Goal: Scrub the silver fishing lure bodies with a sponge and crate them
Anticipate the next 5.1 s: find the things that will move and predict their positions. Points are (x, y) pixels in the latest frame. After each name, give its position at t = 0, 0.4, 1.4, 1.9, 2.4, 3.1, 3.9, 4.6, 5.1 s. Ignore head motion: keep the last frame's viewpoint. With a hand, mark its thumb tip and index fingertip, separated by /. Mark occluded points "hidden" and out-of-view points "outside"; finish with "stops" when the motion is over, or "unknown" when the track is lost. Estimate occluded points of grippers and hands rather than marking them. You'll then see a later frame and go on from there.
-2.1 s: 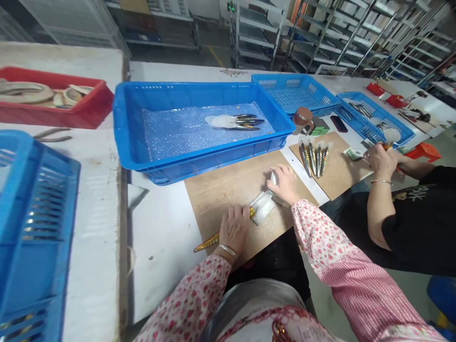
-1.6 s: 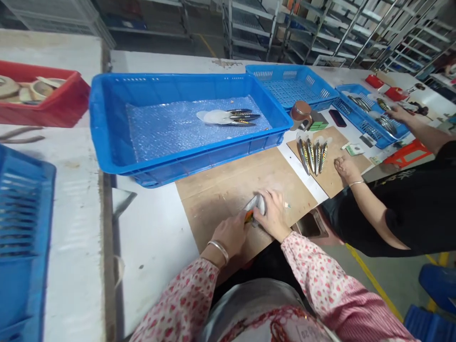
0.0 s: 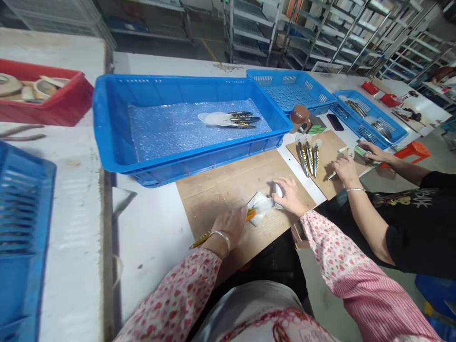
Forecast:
white and green sponge: (278, 191) (271, 187) (247, 191) (253, 191) (274, 190) (276, 189) (263, 204) (279, 183) (264, 192)
orange-bellied silver fishing lure: (229, 224) (228, 225) (227, 225) (229, 228) (229, 222) (230, 220) (247, 222) (248, 216) (249, 219)
left hand: (239, 220)/(244, 213) (241, 219)/(242, 215) (237, 217)/(240, 216) (237, 218)/(240, 216) (246, 220)/(241, 214) (246, 217)/(241, 214) (251, 223)/(252, 215) stops
right hand: (273, 195)/(271, 182) (263, 194)/(258, 182) (250, 195)/(248, 182) (251, 196)/(249, 183) (261, 194)/(258, 181) (266, 196)/(264, 182) (263, 201)/(263, 187) (276, 184)/(278, 172) (260, 189)/(263, 178)

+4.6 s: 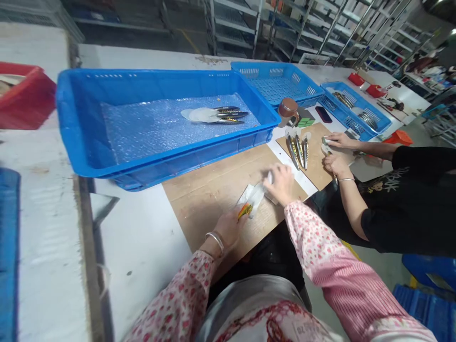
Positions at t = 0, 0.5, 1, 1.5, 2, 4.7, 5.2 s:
white and green sponge: (269, 178) (255, 188) (260, 174) (261, 185) (272, 179) hidden hidden
orange-bellied silver fishing lure: (241, 213) (242, 215) (242, 212) (243, 211) (224, 219) hidden hidden
left hand: (245, 214)/(247, 209) (245, 216)/(245, 208) (245, 218)/(245, 208) (242, 218)/(243, 206) (233, 220)/(240, 203) unknown
right hand: (267, 179)/(268, 166) (251, 185)/(253, 174) (257, 179)/(259, 171) (257, 185)/(258, 175) (274, 181)/(271, 171) unknown

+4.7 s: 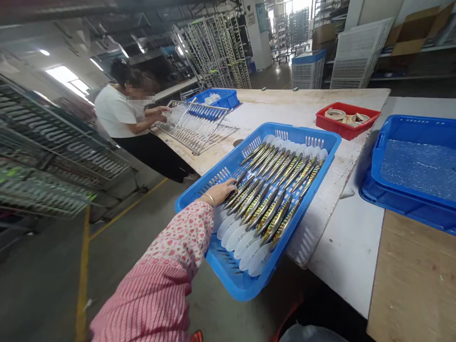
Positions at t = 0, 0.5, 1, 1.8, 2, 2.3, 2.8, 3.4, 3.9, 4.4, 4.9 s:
bunch of dark striped lures: outside outside outside outside outside outside (437, 233) (444, 237) stops
left hand: (231, 190)/(238, 189) (240, 193)/(240, 185) (329, 171)/(334, 152) outside outside outside (405, 229)/(411, 217) outside outside outside outside

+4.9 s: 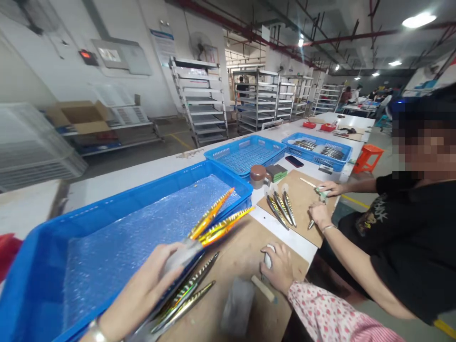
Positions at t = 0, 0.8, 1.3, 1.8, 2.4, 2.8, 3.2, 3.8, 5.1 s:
white and green sponge: (269, 257) (272, 259) (273, 258) (271, 255) (268, 246) (246, 287) (244, 287) (244, 312) (263, 250)
bunch of orange striped lures: (212, 226) (224, 249) (217, 249) stops
orange-bellied silver fishing lure: hidden hidden (248, 247) outside outside outside outside outside outside
cream-handled scraper: (263, 289) (263, 289) (263, 289) (263, 289) (263, 289) (263, 289) (263, 289) (263, 289) (267, 277)
left hand: (180, 265)/(186, 247) (217, 281)/(218, 263) (236, 254)/(240, 247) outside outside outside outside outside outside
right hand: (265, 263)/(262, 252) (267, 260)/(266, 250) (268, 259)/(268, 249) (267, 257)/(266, 248) (261, 253)/(260, 240) (239, 294)/(237, 281) (238, 293)/(234, 276) (235, 313)/(231, 292) (274, 281)/(264, 268)

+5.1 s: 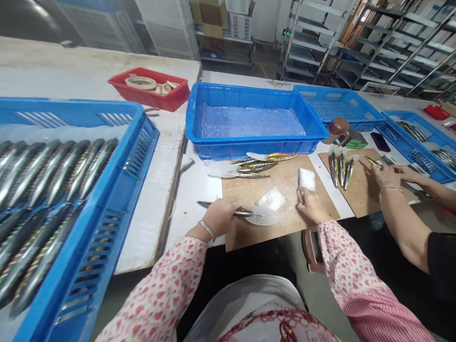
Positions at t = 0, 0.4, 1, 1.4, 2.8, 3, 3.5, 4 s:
orange-bellied silver fishing lure: (235, 210) (233, 205) (233, 200) stops
cream-handled scraper: (300, 197) (272, 195) (265, 201) (255, 213) (258, 215) (258, 215) (259, 217) (261, 218)
left hand: (235, 215)/(241, 212) (236, 208)/(241, 210) (239, 200)/(238, 205) stops
right hand: (301, 203)/(299, 193) (274, 198)/(271, 188) (265, 199)/(266, 201) (250, 213)/(255, 212) (249, 211)/(253, 213) (249, 211)/(254, 214) (251, 211)/(255, 215) (252, 214)/(256, 217)

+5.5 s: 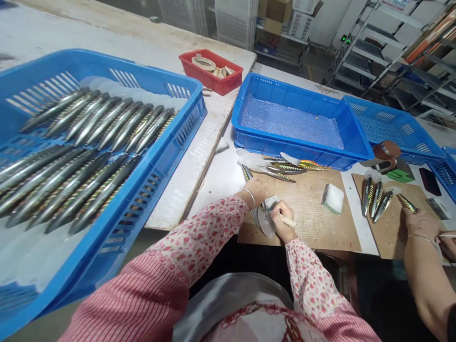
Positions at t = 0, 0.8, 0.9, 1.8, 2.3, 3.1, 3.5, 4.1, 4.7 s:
cream-handled scraper: (286, 220) (286, 219) (285, 219) (288, 212) (288, 200) (273, 190) stops
right hand: (274, 211)/(277, 216) (274, 212)/(277, 217) (274, 211)/(276, 217) (274, 205)/(277, 212) (273, 201)/(275, 205) (265, 202)/(268, 204) stops

